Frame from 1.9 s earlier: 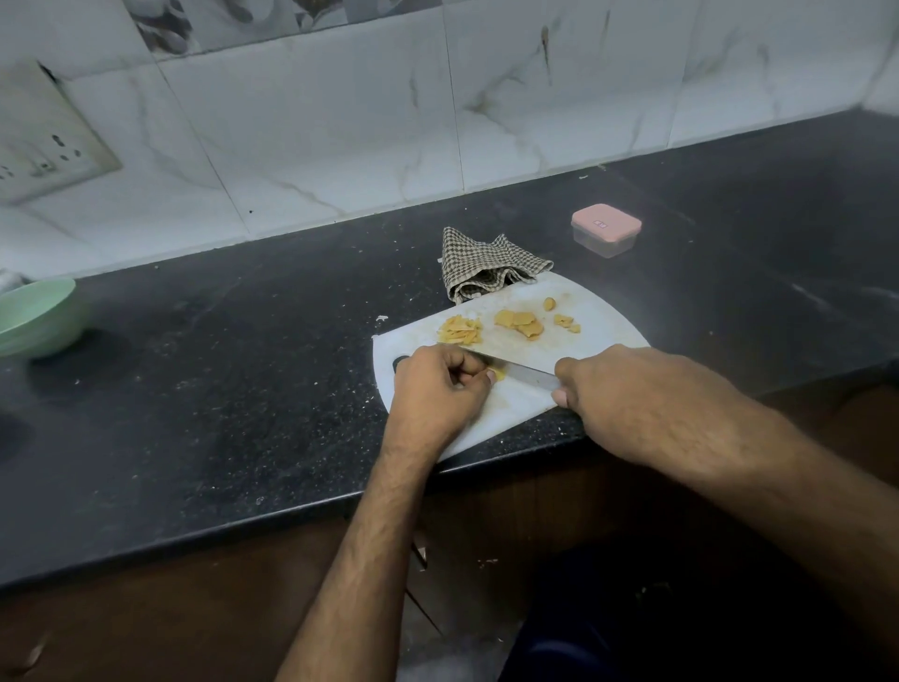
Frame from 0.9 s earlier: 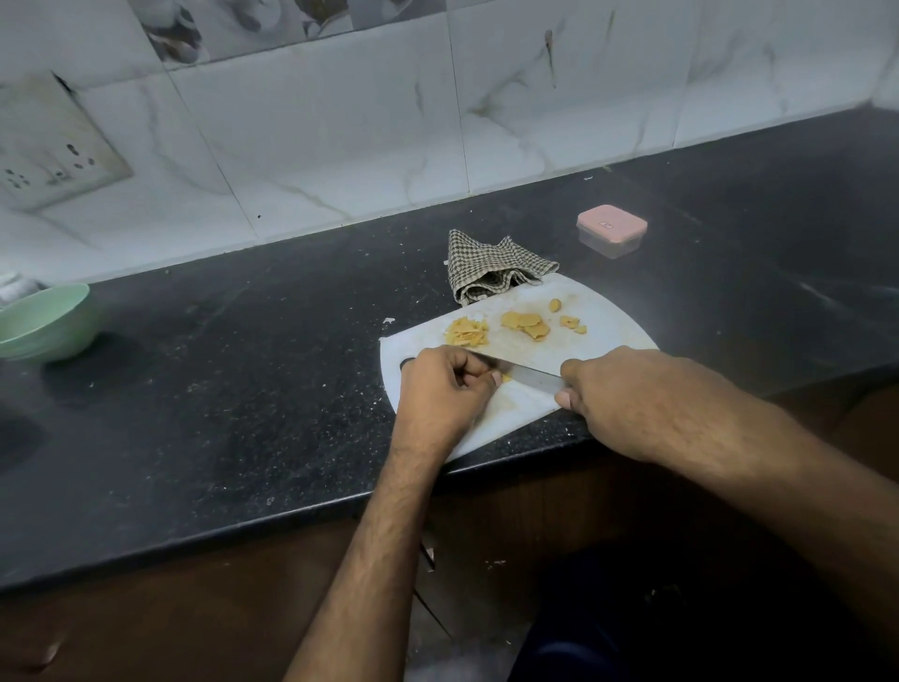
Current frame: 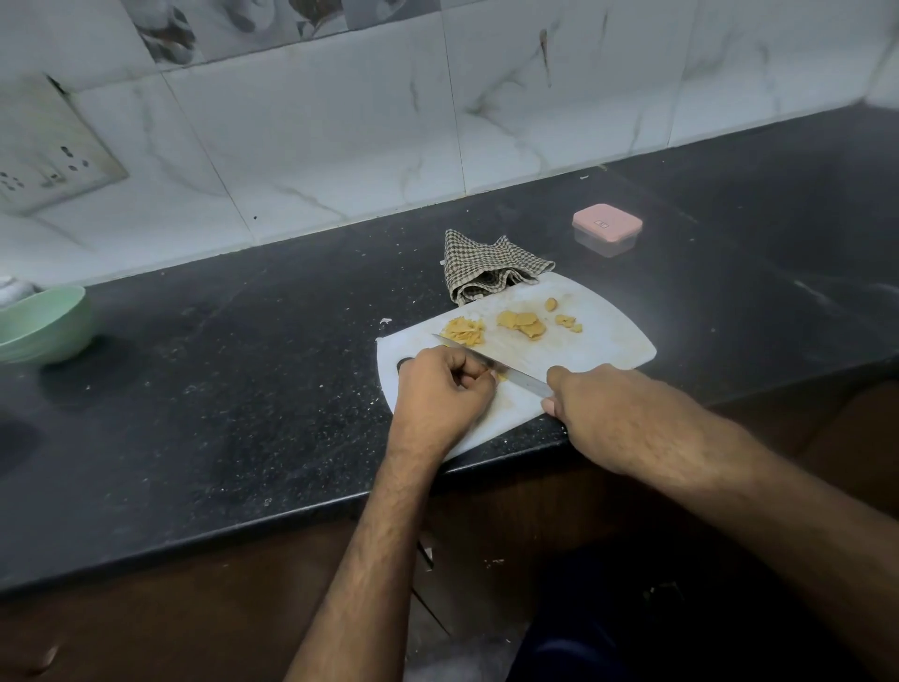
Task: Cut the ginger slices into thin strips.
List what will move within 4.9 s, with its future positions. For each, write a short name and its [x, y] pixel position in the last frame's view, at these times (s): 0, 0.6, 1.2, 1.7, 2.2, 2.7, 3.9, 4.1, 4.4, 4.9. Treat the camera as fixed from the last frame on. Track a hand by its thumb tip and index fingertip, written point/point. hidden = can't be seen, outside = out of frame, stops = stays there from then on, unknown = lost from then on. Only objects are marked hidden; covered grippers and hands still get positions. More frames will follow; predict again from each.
kitchen knife with black handle: [531, 384] [529, 385] [525, 395] [545, 386] [533, 382] [527, 393] [557, 361] [561, 369] [557, 366] [554, 369]
small stack of ginger slices: [497, 375] [497, 376] [494, 379] [499, 375] [493, 378] [495, 378] [515, 357] hidden hidden hidden
left hand: [487, 376]/[486, 391] [485, 378]/[486, 392] [483, 378]/[484, 394] [485, 374]/[485, 392] [475, 384]/[483, 394] [477, 386]/[485, 395] [507, 354]/[490, 348] [532, 356]/[509, 353] [495, 345]/[490, 352] [488, 376]/[487, 354]
right hand: [548, 395]/[563, 398] [543, 393]/[559, 399] [558, 421]/[552, 413] [560, 395]/[572, 392] [547, 392]/[564, 397] [539, 409]/[549, 410] [588, 377]/[578, 343] [595, 375]/[578, 345] stops

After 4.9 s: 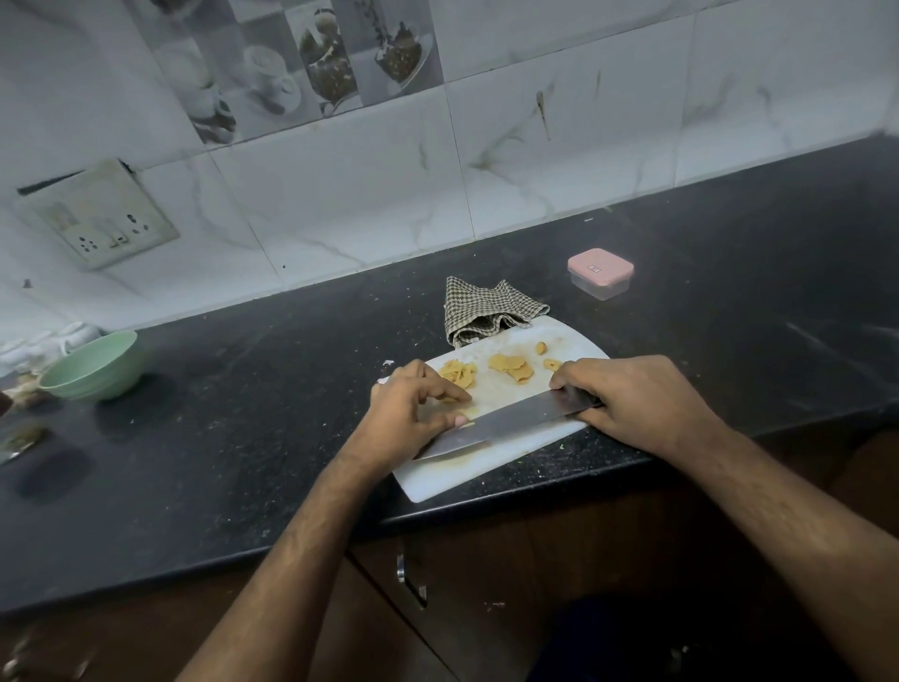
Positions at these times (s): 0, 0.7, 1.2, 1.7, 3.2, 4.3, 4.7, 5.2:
kitchen knife with black handle: [534, 412] [528, 412] [528, 413] [527, 412] [529, 411] [528, 386] stops
small stack of ginger slices: [500, 361] [500, 361] [500, 361] [500, 361] [505, 359] [460, 416] [472, 410] [474, 408]
left hand: [470, 418]/[470, 397] [464, 384]/[464, 384] [479, 403]/[477, 408] [465, 384]/[454, 398] [491, 358]/[507, 360] [441, 413]/[451, 409] [461, 397]/[469, 399] [474, 409]/[466, 402]
right hand: [572, 415]/[556, 387] [572, 415]/[554, 392] [575, 415]/[556, 396] [568, 413]/[553, 392] [564, 407]/[554, 392] [558, 387]/[589, 398] [559, 386]/[593, 395] [554, 397]/[562, 392]

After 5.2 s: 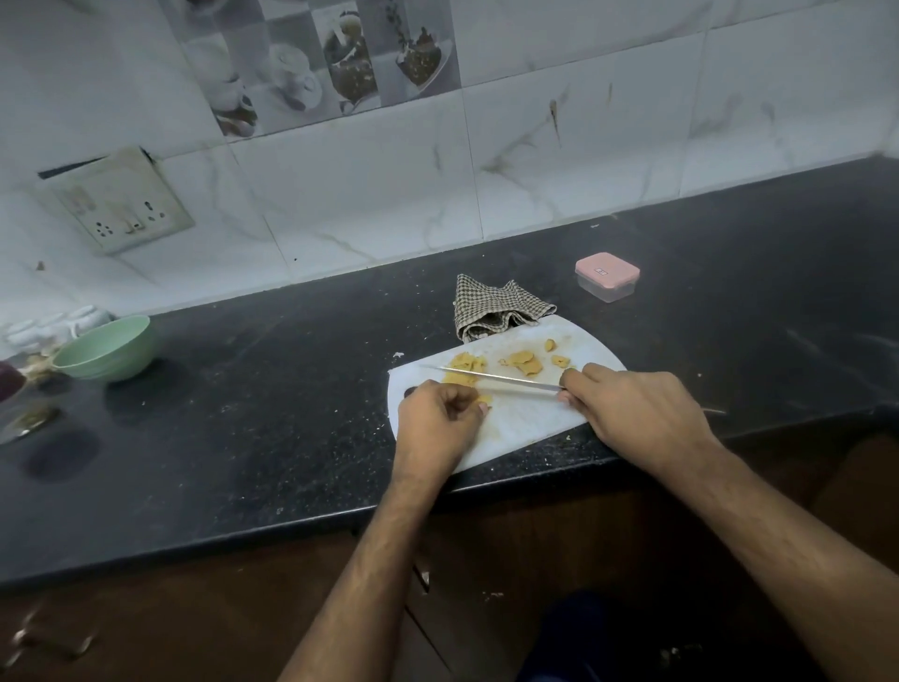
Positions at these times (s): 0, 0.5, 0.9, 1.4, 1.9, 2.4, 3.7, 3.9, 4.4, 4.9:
kitchen knife with black handle: [534, 384] [533, 409] [530, 407] [527, 412] [526, 413] [526, 413] [519, 414] [520, 410] [512, 405] [510, 412]
left hand: [483, 401]/[475, 395] [479, 402]/[477, 398] [479, 403]/[478, 403] [479, 404]/[477, 406] [481, 404]/[475, 401] [475, 406]/[475, 410] [477, 405]/[475, 412] [476, 406]/[475, 409] [483, 405]/[477, 407] [476, 406]/[472, 417]
right hand: [562, 390]/[569, 388] [560, 413]/[559, 418] [558, 408]/[570, 418] [555, 416]/[560, 422] [550, 414]/[561, 423] [556, 418]/[563, 427] [540, 419]/[553, 426] [542, 414]/[561, 424] [538, 406]/[553, 418] [541, 414]/[549, 421]

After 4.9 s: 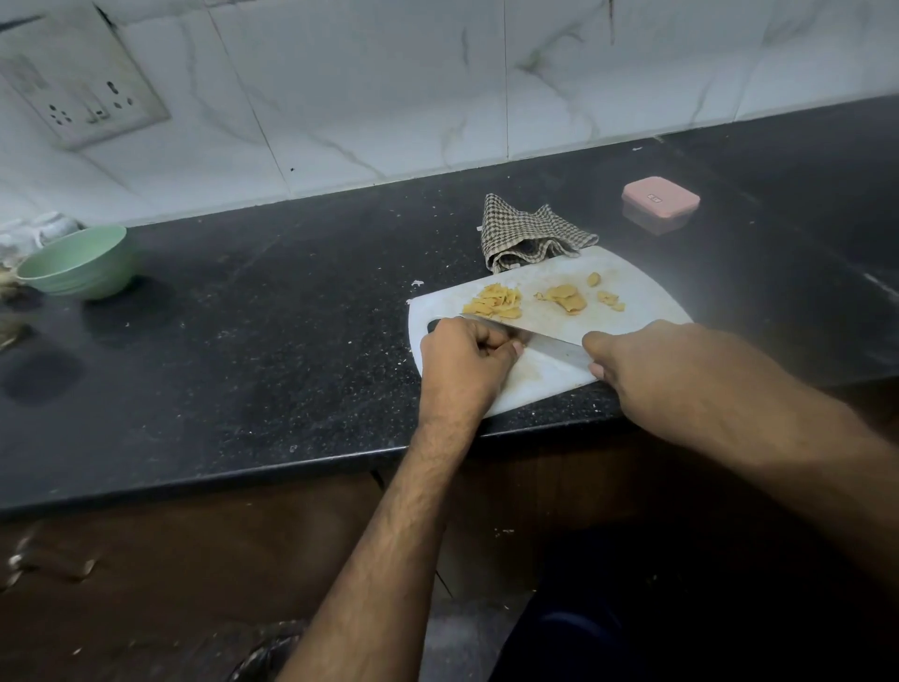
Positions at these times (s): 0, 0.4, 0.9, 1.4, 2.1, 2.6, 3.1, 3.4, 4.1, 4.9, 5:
kitchen knife with black handle: [566, 352] [561, 353] [555, 353] [552, 355] [556, 360] [547, 323] [562, 329] [574, 339] [572, 341] [575, 314] [568, 308]
small stack of ginger slices: [563, 293] [563, 293] [563, 293] [563, 293] [563, 293] [563, 293] [563, 293] [563, 293] [549, 288] [528, 340] [528, 340]
left hand: [516, 343]/[511, 355] [509, 345]/[512, 347] [509, 344]/[514, 352] [498, 353]/[509, 366] [498, 349]/[508, 358] [500, 352]/[502, 358] [507, 344]/[506, 349] [528, 323]/[506, 311] [552, 271]/[551, 267] [494, 275]/[494, 273] [488, 314]/[490, 316]
right hand: [602, 355]/[614, 363] [588, 356]/[602, 364] [581, 358]/[590, 364] [584, 364]/[588, 367] [581, 366]/[592, 373] [570, 325]/[589, 334] [597, 336]/[600, 324] [610, 358]/[596, 330] [603, 345]/[594, 325] [609, 323]/[607, 317] [608, 320]/[610, 323]

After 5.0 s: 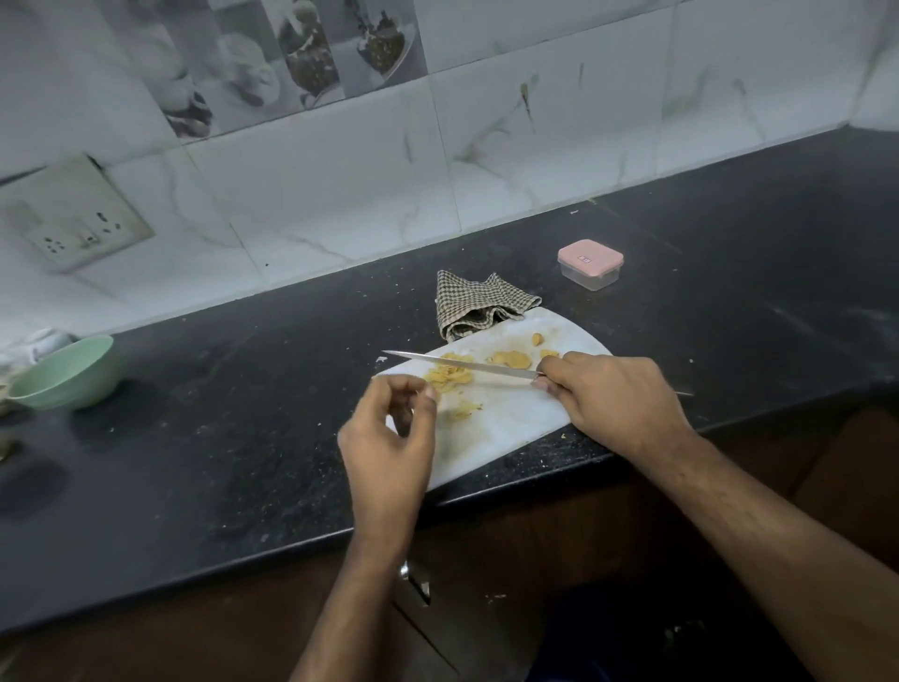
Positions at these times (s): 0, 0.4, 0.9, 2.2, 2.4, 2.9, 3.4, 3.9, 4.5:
kitchen knife with black handle: [507, 371] [504, 372] [508, 374] [539, 417] [540, 419] [536, 420] [536, 424] [530, 428] [525, 432]
small stack of ginger slices: [462, 411] [473, 403] [473, 405] [483, 403] stops
left hand: [428, 389]/[428, 391] [482, 398]/[471, 395] [465, 392]/[477, 397] [478, 404]/[476, 404] [475, 405]/[474, 404] [476, 405]/[475, 410] [476, 404]/[473, 407] [477, 405]/[475, 417] [480, 405]/[479, 417]
right hand: [541, 379]/[549, 379] [534, 377]/[550, 376] [537, 377]/[554, 378] [578, 414]/[585, 426] [581, 421]/[578, 429] [577, 428]/[563, 429] [590, 439]/[576, 434] [566, 437]/[571, 448] [568, 445]/[553, 446]

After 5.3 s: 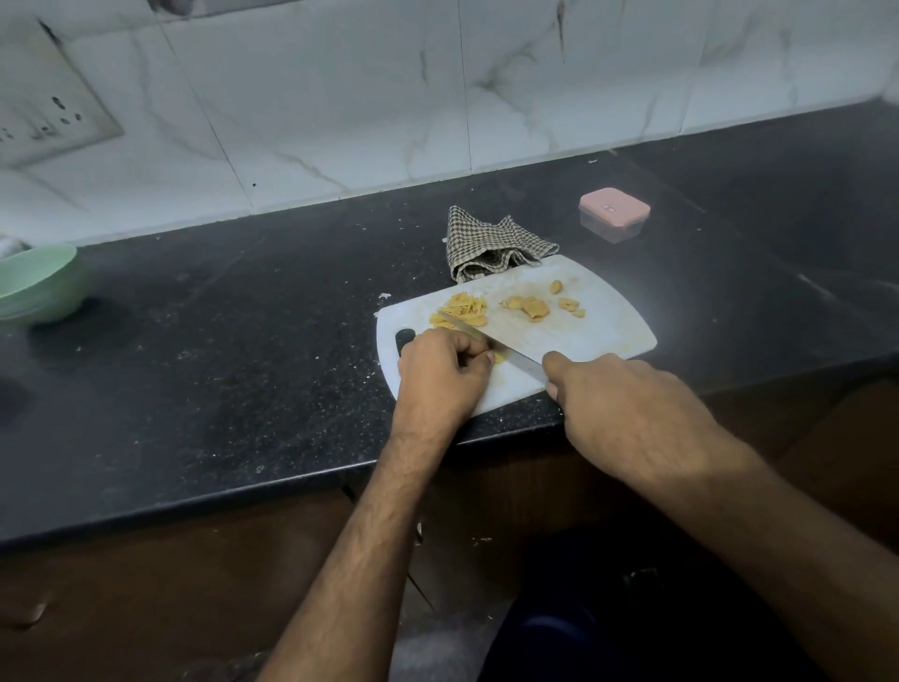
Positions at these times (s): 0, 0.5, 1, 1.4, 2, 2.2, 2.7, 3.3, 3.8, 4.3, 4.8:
kitchen knife with black handle: [534, 368] [536, 375] [541, 371] [541, 378] [545, 377] [545, 376] [542, 375] [558, 336] [553, 330] [565, 338] [562, 322]
left hand: [486, 351]/[492, 359] [484, 352]/[487, 363] [483, 351]/[485, 363] [480, 356]/[481, 372] [481, 355]/[483, 371] [482, 355]/[483, 372] [484, 356]/[485, 371] [481, 352]/[479, 360] [480, 336]/[464, 337] [494, 309]/[484, 337] [462, 285]/[470, 283]
right hand: [568, 380]/[558, 380] [572, 392]/[564, 394] [562, 379]/[571, 390] [580, 401]/[572, 402] [570, 393]/[579, 404] [574, 390]/[584, 401] [564, 386]/[568, 393] [573, 349]/[594, 343] [601, 350]/[591, 318] [612, 356]/[593, 319] [611, 335]/[599, 319]

